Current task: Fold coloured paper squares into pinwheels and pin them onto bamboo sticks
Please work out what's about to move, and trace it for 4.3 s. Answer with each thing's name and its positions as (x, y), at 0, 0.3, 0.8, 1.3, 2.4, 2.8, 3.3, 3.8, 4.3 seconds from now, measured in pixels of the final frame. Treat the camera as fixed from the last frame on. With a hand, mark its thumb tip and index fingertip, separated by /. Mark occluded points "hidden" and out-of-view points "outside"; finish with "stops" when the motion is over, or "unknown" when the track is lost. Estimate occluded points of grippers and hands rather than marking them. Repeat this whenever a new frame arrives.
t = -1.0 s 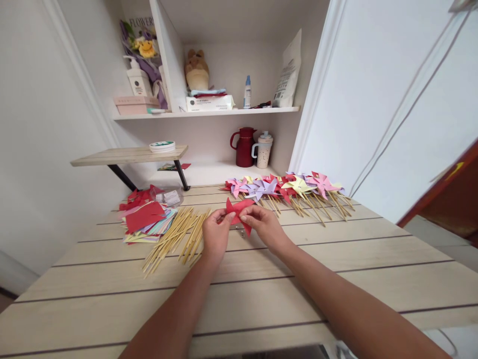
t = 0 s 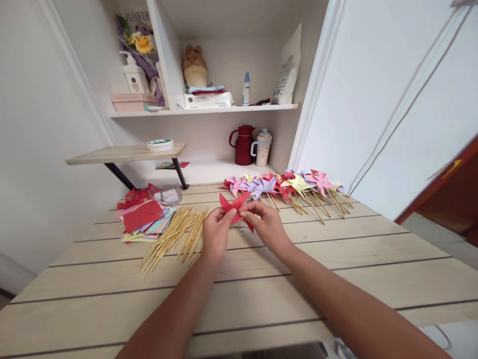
red paper pinwheel: (235, 208) (236, 208) (238, 209) (237, 209) (233, 207) (236, 208) (239, 209) (219, 206) (227, 207)
left hand: (238, 209)/(236, 207) (238, 209)/(235, 206) (237, 209)/(234, 208) (236, 209)/(234, 205) (236, 209)/(235, 209) (239, 209)/(238, 208) (239, 211)/(238, 209) (222, 208)/(218, 214) (228, 209)/(226, 209)
right hand: (241, 212)/(243, 214) (242, 211)/(248, 212) (241, 211)/(246, 194) (240, 211)/(242, 214) (242, 213)/(238, 214) (242, 212)/(243, 215) (243, 212)/(244, 217) (250, 203)/(252, 208) (246, 208)/(246, 212)

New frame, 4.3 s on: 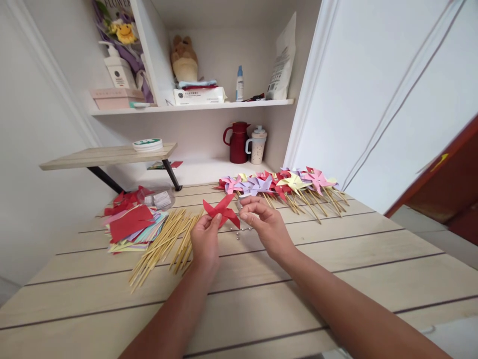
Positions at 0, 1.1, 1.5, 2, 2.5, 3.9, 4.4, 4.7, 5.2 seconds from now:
red paper pinwheel: (221, 211) (230, 211) (228, 213) (230, 215) (207, 213) (209, 212) (219, 215) stops
left hand: (223, 214)/(221, 213) (233, 216)/(233, 212) (234, 216)/(233, 211) (234, 216)/(234, 213) (208, 215)/(208, 217) (209, 215)/(208, 218) (218, 218)/(217, 219) stops

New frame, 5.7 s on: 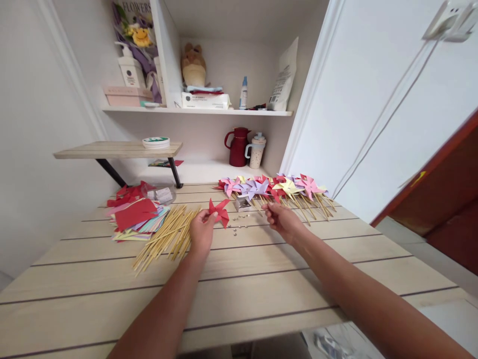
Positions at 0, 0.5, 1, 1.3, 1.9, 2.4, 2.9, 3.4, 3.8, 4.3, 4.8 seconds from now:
red paper pinwheel: (219, 211) (219, 207) (228, 210) (231, 212) (234, 211) (235, 212) (232, 211) (229, 210) (226, 210) (231, 214) (232, 214)
left hand: (218, 213)/(217, 213) (220, 210)/(218, 208) (228, 212)/(227, 210) (232, 215)/(230, 212) (232, 214)/(231, 213) (233, 214)/(232, 214) (230, 213)/(229, 215) (227, 212)/(226, 213) (224, 212)/(223, 213) (228, 214)/(227, 217) (229, 215)/(228, 217)
right hand: (267, 203)/(264, 209) (240, 192)/(236, 193) (235, 214)/(235, 213) (234, 216)/(232, 214) (234, 211)/(242, 217) (236, 211)/(243, 216) (237, 209)/(243, 209) (235, 212)/(243, 212) (238, 214)/(232, 210) (237, 215)/(242, 215) (238, 222)/(238, 219)

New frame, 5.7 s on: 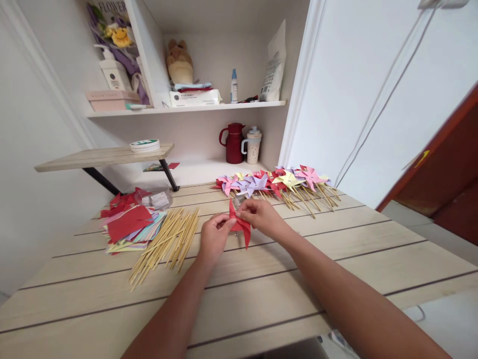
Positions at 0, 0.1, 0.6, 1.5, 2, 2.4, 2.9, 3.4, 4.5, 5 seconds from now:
red paper pinwheel: (239, 221) (239, 219) (229, 212) (231, 212) (229, 213) (227, 215) (229, 213) (229, 213) (236, 214) (235, 216)
left hand: (236, 220)/(236, 221) (236, 219)/(235, 221) (225, 213)/(224, 214) (229, 215)/(228, 214) (228, 215)/(228, 214) (226, 216)/(227, 215) (229, 216)/(230, 216) (230, 215)/(229, 215) (235, 217)/(234, 219) (234, 216)/(234, 219)
right hand: (236, 213)/(238, 212) (240, 206)/(241, 208) (236, 210)/(236, 209) (235, 215)/(240, 209) (234, 213)/(231, 205) (232, 220)/(233, 218) (236, 215)/(240, 218) (236, 215)/(240, 218) (242, 216)/(244, 215) (236, 214)/(238, 209)

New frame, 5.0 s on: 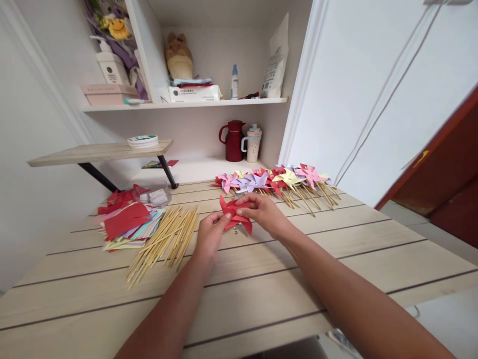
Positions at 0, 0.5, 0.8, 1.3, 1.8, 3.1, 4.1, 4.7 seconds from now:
red paper pinwheel: (235, 213) (240, 214) (237, 214) (234, 213) (234, 211) (222, 208) (232, 212) (231, 215)
left hand: (234, 214)/(233, 217) (239, 215)/(238, 216) (236, 214)/(237, 216) (233, 212)/(232, 214) (234, 213)/(234, 214) (220, 209)/(219, 210) (231, 213)/(229, 215) (231, 213)/(230, 215)
right hand: (236, 211)/(238, 207) (237, 211)/(238, 208) (235, 212)/(235, 208) (234, 207)/(235, 207) (236, 206)/(235, 205) (236, 209)/(241, 206) (234, 214)/(236, 214) (235, 219)/(239, 217)

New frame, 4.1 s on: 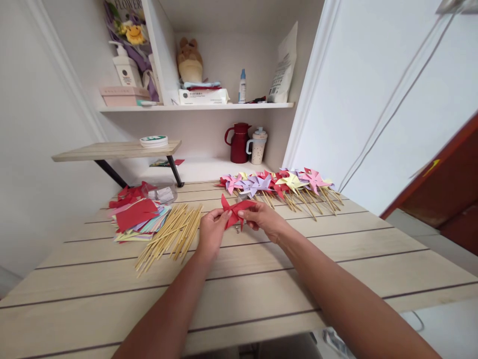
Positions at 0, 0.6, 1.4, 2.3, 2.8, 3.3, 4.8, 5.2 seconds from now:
red paper pinwheel: (235, 211) (234, 214) (234, 209) (234, 216) (241, 206) (236, 207) (245, 203) (240, 204)
left hand: (234, 212)/(232, 214) (234, 212)/(234, 214) (237, 210)/(235, 210) (232, 215)/(237, 219) (228, 205)/(215, 195) (244, 214)/(231, 203) (218, 201)/(232, 202) (231, 202)/(242, 202)
right hand: (237, 214)/(239, 213) (238, 218)/(241, 217) (234, 214)/(235, 214) (237, 214)/(237, 216) (243, 200)/(245, 206) (240, 202)/(243, 208) (248, 196)/(249, 203) (245, 198)/(245, 207)

